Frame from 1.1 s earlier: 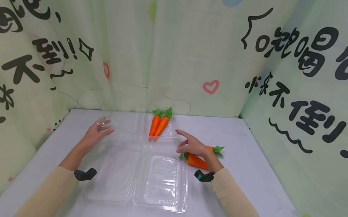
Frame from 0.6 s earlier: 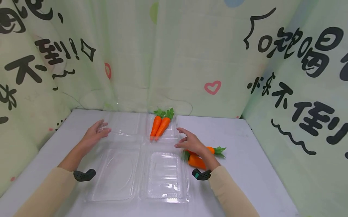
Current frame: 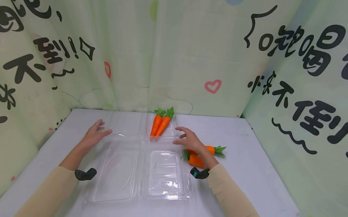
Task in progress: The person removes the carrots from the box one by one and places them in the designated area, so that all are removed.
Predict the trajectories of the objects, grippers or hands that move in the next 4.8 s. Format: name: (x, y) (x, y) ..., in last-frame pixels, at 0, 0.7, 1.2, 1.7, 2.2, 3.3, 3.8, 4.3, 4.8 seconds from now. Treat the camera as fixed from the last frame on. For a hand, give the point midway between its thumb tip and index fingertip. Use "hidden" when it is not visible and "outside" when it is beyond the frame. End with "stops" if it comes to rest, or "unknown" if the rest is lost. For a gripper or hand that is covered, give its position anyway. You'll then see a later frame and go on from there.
left hand: (113, 124) (122, 120) (133, 120) (143, 120) (149, 122) (152, 125) (152, 124) unknown
right hand: (179, 134) (180, 124) (177, 123) (175, 122) (171, 123) stops

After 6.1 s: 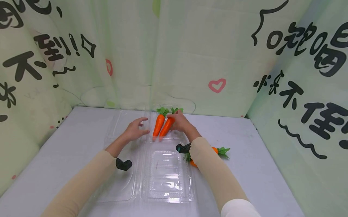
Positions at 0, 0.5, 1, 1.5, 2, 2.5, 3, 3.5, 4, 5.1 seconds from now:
slender orange toy carrot with green leaves: (169, 124) (169, 124) (169, 124) (169, 123) (170, 120) (172, 121) (176, 124) (180, 125) (183, 127) (192, 130)
left hand: (154, 124) (154, 125) (154, 124) (155, 124) (153, 125) (153, 125) (152, 125) (157, 133) (162, 137) (161, 139)
right hand: (173, 123) (173, 122) (174, 122) (175, 120) (177, 118) (180, 119) (183, 122) (186, 124) (190, 127) (200, 130)

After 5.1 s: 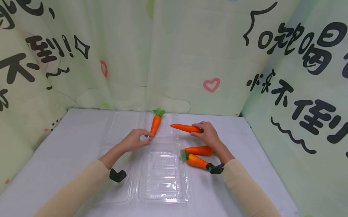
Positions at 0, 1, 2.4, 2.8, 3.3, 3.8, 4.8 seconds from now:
slender orange toy carrot with green leaves: (188, 129) (196, 132) (194, 141) stops
left hand: (157, 139) (159, 139) (156, 132) (152, 127) (146, 128) (147, 132) (145, 133)
right hand: (195, 129) (203, 132) (200, 137) (195, 132) (187, 125) (178, 124) (165, 126)

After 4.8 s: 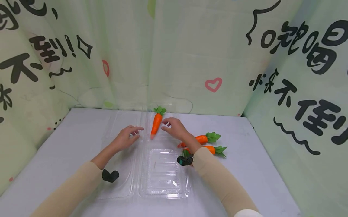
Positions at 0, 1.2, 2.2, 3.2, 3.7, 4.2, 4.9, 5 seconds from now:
plump orange toy carrot with green leaves: (157, 122) (157, 122) (156, 122) (156, 118) (156, 117) (157, 116) (159, 114) (159, 114)
right hand: (167, 125) (162, 126) (158, 129) (163, 123) (164, 120) (166, 119) stops

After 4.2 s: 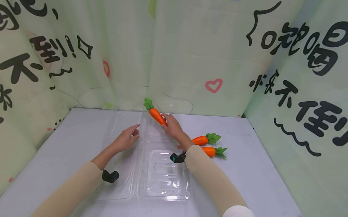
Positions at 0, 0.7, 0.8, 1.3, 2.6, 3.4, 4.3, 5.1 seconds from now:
plump orange toy carrot with green leaves: (157, 116) (159, 114) (159, 114) (160, 114) (166, 115) (170, 116) (175, 117) (180, 118)
right hand: (166, 120) (168, 118) (168, 118) (170, 118) (176, 119) (180, 120) (185, 120) (191, 120)

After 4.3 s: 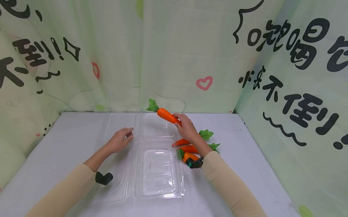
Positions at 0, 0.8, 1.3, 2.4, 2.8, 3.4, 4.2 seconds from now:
plump orange toy carrot with green leaves: (167, 116) (173, 117) (175, 117) (183, 120) (186, 121) (189, 125) (190, 128)
right hand: (178, 119) (183, 119) (186, 119) (194, 121) (197, 122) (200, 126) (201, 127)

